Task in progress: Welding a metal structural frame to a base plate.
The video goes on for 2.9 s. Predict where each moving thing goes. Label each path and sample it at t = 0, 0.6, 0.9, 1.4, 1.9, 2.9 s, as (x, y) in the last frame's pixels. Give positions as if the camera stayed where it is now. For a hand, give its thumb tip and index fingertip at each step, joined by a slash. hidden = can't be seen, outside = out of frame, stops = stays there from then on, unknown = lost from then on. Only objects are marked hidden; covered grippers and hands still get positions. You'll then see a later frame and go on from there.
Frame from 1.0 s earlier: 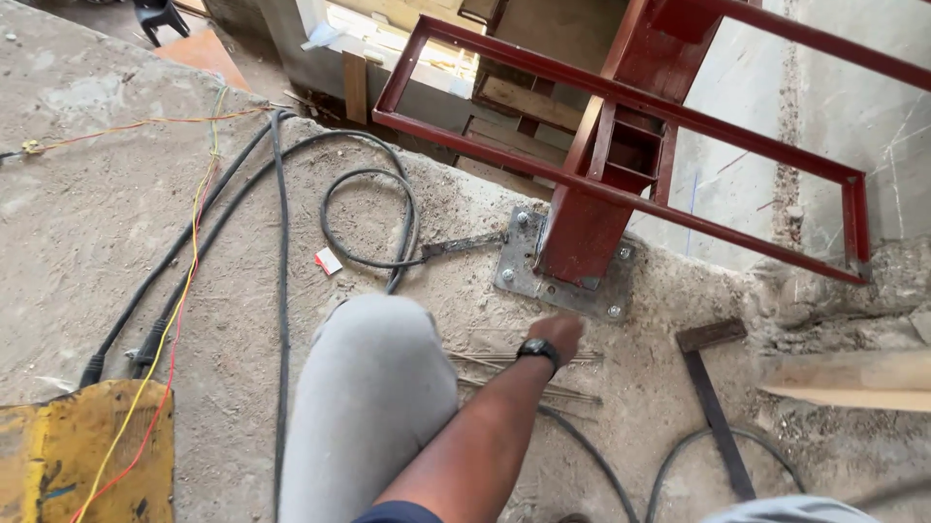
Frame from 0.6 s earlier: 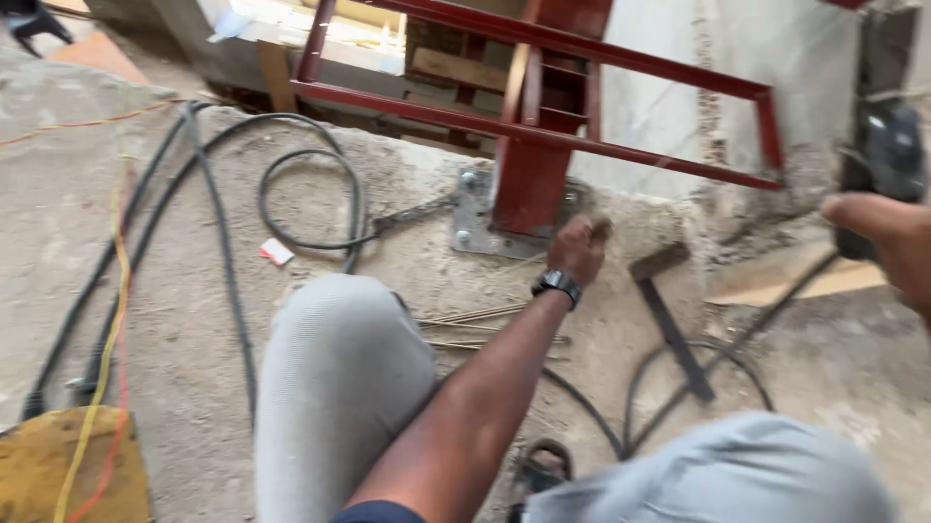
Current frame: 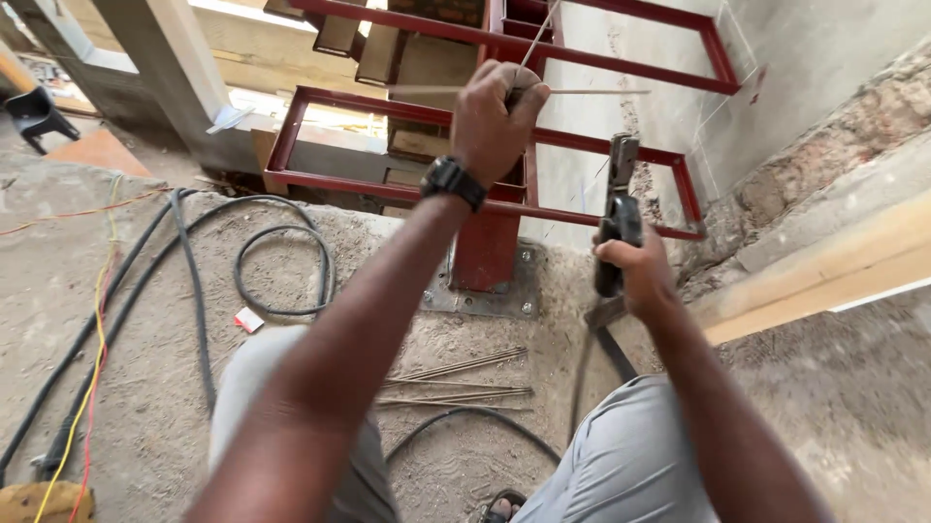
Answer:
black electrode holder with cable: (618, 218) (564, 231) stops
thin welding rod: (521, 90) (451, 136) (438, 131) (428, 132) (432, 141) (437, 143)
thin welding rod: (540, 33) (557, 73) (564, 87) (560, 90) (564, 101) (523, 68)
left hand: (539, 83)/(531, 91) (491, 137)/(480, 140) (491, 138)/(483, 140) (491, 145)/(483, 144) (489, 150)/(481, 150) (477, 143)/(466, 146)
right hand: (604, 250)/(605, 236) (558, 254)/(554, 243) (555, 248)/(549, 245) (554, 249)/(546, 249) (552, 251)/(543, 251) (558, 244)/(548, 248)

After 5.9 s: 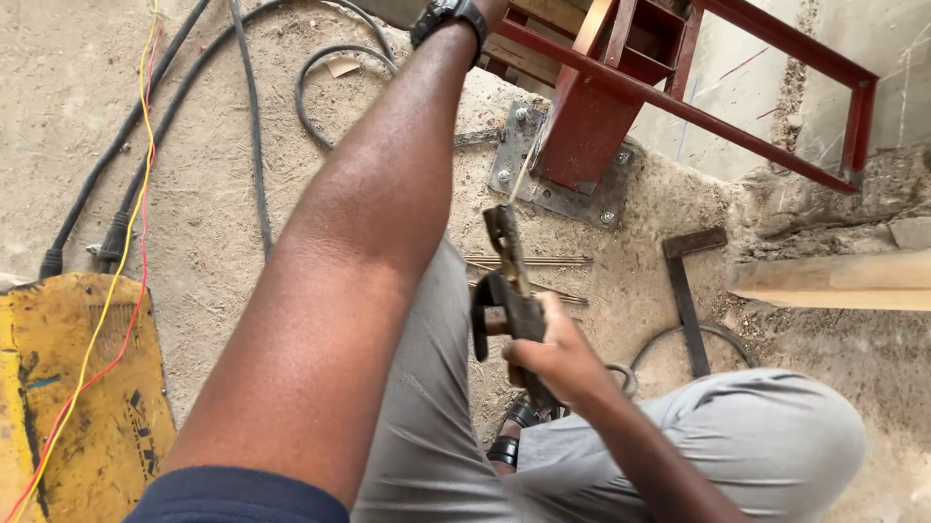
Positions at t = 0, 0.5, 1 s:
black electrode holder with cable: (512, 302) (484, 280) (489, 271)
thin welding rod: (524, 171) (504, 162) (503, 168)
right hand: (505, 351)/(518, 308) (479, 314)/(478, 286) (479, 301)/(485, 276)

